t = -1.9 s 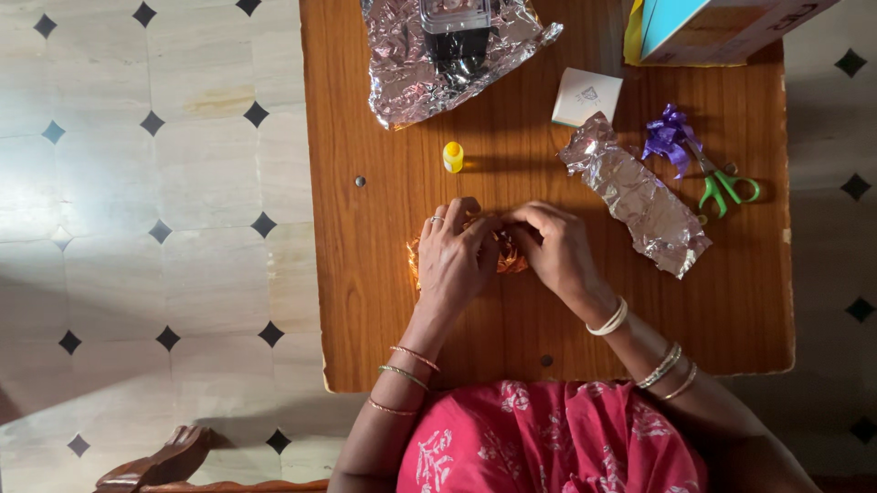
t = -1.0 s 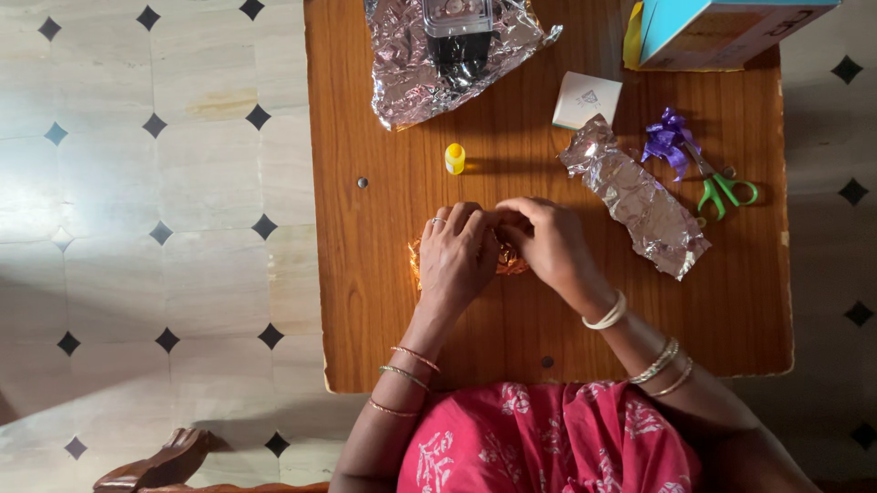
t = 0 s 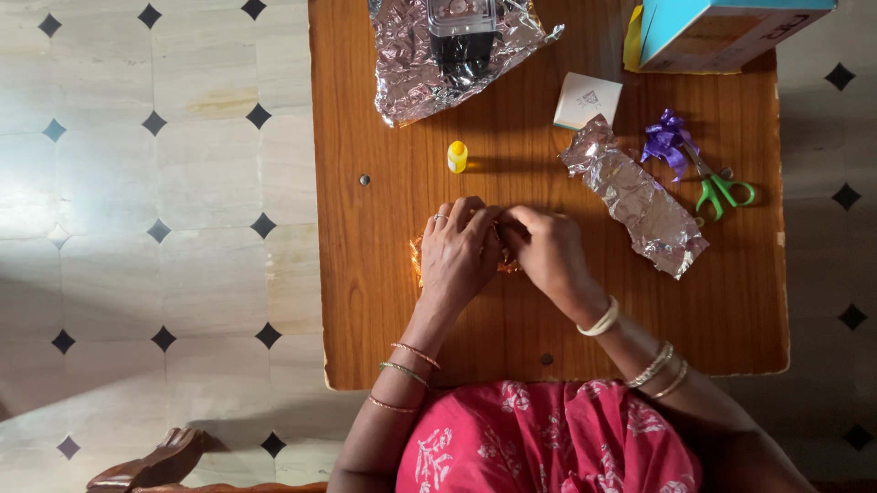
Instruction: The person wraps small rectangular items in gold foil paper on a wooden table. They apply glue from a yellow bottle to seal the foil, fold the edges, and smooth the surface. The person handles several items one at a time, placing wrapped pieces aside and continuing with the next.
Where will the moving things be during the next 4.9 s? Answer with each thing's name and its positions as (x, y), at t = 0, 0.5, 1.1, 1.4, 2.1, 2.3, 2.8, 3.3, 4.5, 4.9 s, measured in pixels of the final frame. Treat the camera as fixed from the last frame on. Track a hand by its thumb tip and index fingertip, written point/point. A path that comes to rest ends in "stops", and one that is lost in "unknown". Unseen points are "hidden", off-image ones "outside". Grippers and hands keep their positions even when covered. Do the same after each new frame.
small gold foil-wrapped package: (470, 255) (468, 249) (466, 246) (473, 242) (478, 247) (478, 244) (481, 243) (482, 239) stops
yellow glue bottle: (458, 156) (458, 156) (515, 157) (532, 240) (520, 258) (519, 259) (523, 257) (585, 224) (532, 221) (513, 226)
left hand: (490, 233)/(496, 207) (493, 231)/(495, 212) (492, 226)/(491, 216) (499, 229)/(491, 206) (491, 228)/(487, 178) (491, 234)/(492, 193) (505, 277)/(488, 208) (501, 269)/(500, 213) (498, 267)/(479, 206) (500, 269)/(476, 208)
right hand: (503, 227)/(502, 215) (492, 174)/(490, 135) (507, 174)/(512, 149) (521, 256)/(522, 223) (511, 274)/(502, 225) (506, 276)/(501, 226) (510, 271)/(506, 221) (578, 231)/(578, 205) (533, 226)/(533, 199) (523, 230)/(521, 202)

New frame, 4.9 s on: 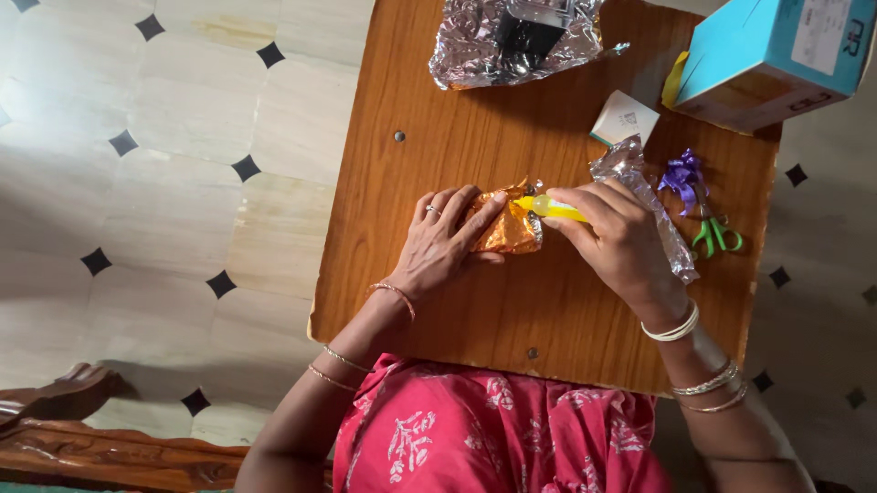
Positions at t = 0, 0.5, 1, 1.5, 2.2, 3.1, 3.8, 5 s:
yellow glue bottle: (555, 208) (551, 211) (552, 223) (551, 237) (555, 235) (749, 144) stops
right hand: (549, 221)/(556, 193) (545, 225)/(549, 197) (547, 237)/(550, 208) (548, 252)/(550, 223) (551, 252)/(554, 221) (734, 142)/(761, 132) (725, 148)/(775, 122) (565, 239)/(560, 218)

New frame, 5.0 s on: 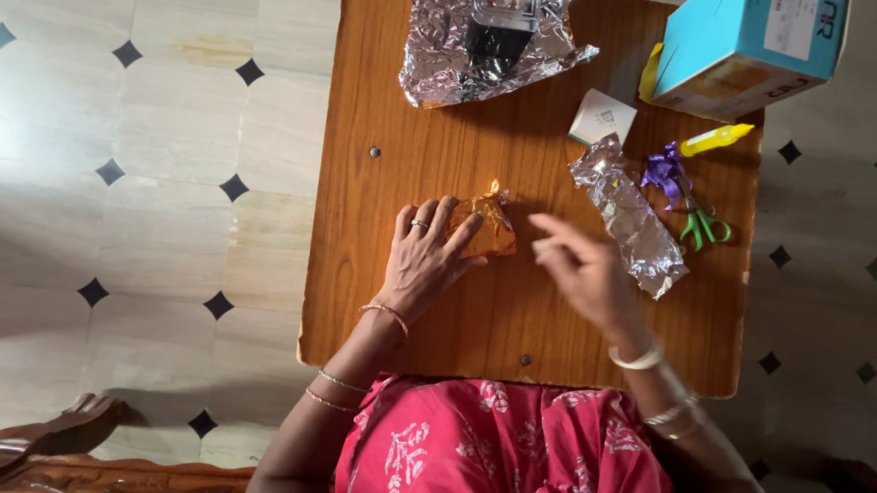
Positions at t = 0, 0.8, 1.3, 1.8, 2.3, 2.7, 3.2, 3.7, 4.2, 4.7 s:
left hand: (483, 259)/(477, 210) (481, 256)/(475, 205) (479, 252)/(472, 206) (481, 255)/(476, 205) (473, 245)/(484, 207) (486, 248)/(479, 201) (482, 252)/(473, 204) (496, 230)/(490, 182) (482, 236)/(495, 192) (477, 234)/(486, 205)
right hand: (543, 245)/(536, 225) (510, 247)/(495, 208) (512, 278)/(499, 258) (513, 181)/(509, 148) (499, 175)/(499, 166) (490, 187)/(488, 182) (489, 186)/(488, 174) (495, 197)/(495, 175) (512, 216)/(512, 179) (523, 221)/(516, 197)

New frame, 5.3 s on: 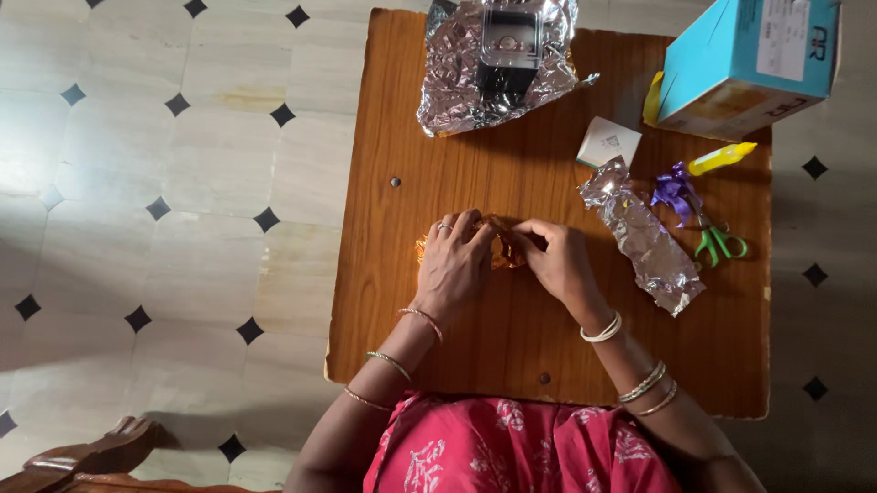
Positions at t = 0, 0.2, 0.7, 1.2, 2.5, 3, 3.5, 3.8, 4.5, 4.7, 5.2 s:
small gold foil-wrapped package: (471, 248) (471, 245) (473, 242) (471, 243) (476, 234) (475, 235) (476, 231) (477, 230) (478, 237) stops
left hand: (487, 251)/(494, 224) (488, 250)/(497, 220) (486, 244)/(497, 222) (484, 244)/(498, 216) (491, 238)/(499, 196) (488, 241)/(504, 209) (490, 235)/(499, 203) (491, 236)/(501, 201) (489, 240)/(498, 194) (488, 241)/(503, 191) (496, 245)/(501, 213)
right hand: (514, 236)/(512, 229) (515, 234)/(513, 228) (511, 229)/(513, 228) (512, 228)/(508, 224) (514, 223)/(509, 208) (516, 217)/(513, 194) (517, 215)/(511, 202) (518, 208)/(509, 200) (512, 211)/(511, 201) (510, 211)/(515, 201) (508, 237)/(507, 210)

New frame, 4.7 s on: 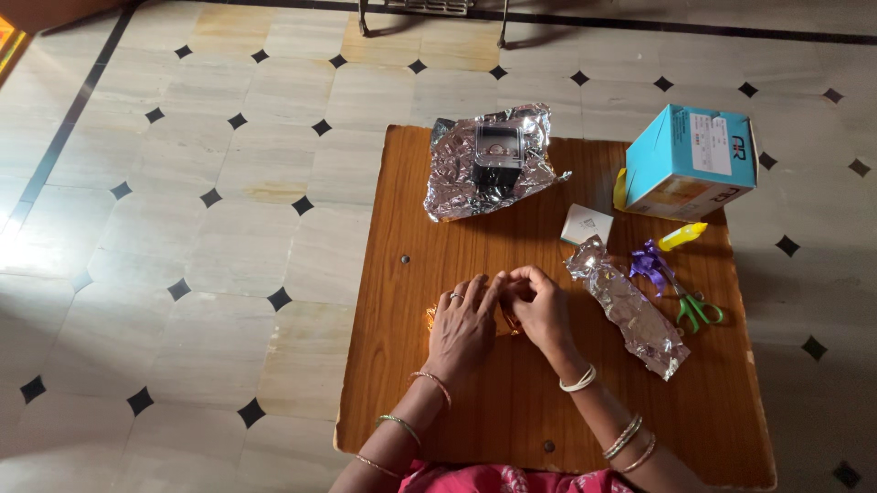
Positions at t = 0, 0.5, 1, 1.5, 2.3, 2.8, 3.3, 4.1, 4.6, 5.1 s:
small gold foil-wrapped package: (477, 315) (476, 315) (477, 320) (477, 323) (474, 320) (466, 328) (465, 321) (463, 319) (459, 318) (463, 326)
left hand: (487, 316)/(498, 271) (495, 319)/(497, 290) (488, 324)/(496, 296) (491, 328)/(497, 300) (497, 329)/(504, 298) (489, 343)/(490, 308) (498, 338)/(493, 301) (495, 340)/(491, 303) (481, 351)/(485, 307) (492, 336)/(493, 298)
right hand: (505, 290)/(510, 281) (505, 312)/(503, 287) (537, 302)/(538, 290) (519, 320)/(514, 308) (520, 335)/(516, 311) (520, 338)/(518, 329) (506, 333)/(507, 320) (510, 329)/(510, 323) (502, 336)/(499, 320) (508, 329)/(504, 317)

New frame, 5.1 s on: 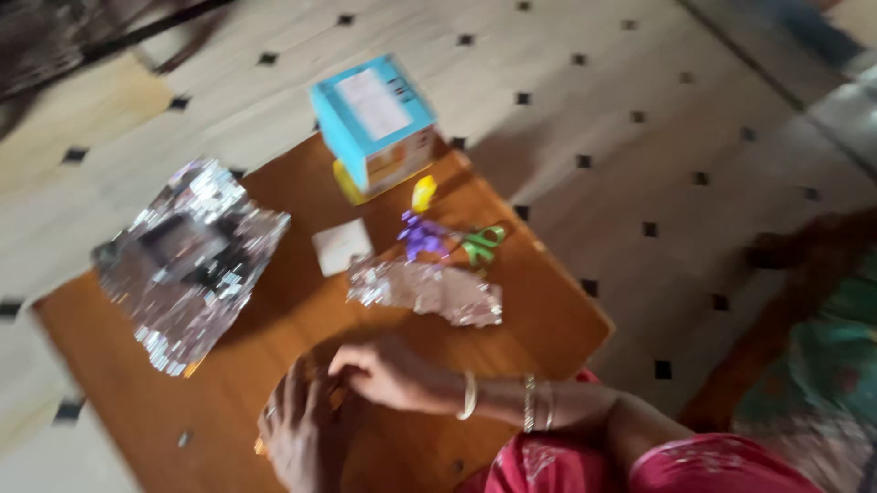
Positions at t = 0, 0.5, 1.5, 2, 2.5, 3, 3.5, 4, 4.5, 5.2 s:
small gold foil-wrapped package: (304, 418) (300, 411) (326, 405) (327, 407) (316, 441) (307, 444) (303, 447) (306, 442) (310, 446) (317, 438)
left hand: (344, 387)/(312, 356) (339, 401)/(301, 369) (357, 395)/(317, 363) (345, 403)/(322, 368) (349, 437)/(307, 407) (351, 423)/(304, 396) (357, 422)/(302, 397) (361, 425)/(300, 394) (355, 429)/(315, 396) (363, 425)/(331, 397)
right hand: (349, 377)/(336, 370) (350, 381)/(339, 365) (364, 364)/(345, 350) (362, 356)/(343, 349) (374, 402)/(361, 384) (356, 401)/(358, 396) (365, 413)/(349, 405) (365, 403)/(354, 395) (351, 400)/(356, 393) (356, 370)/(338, 359)

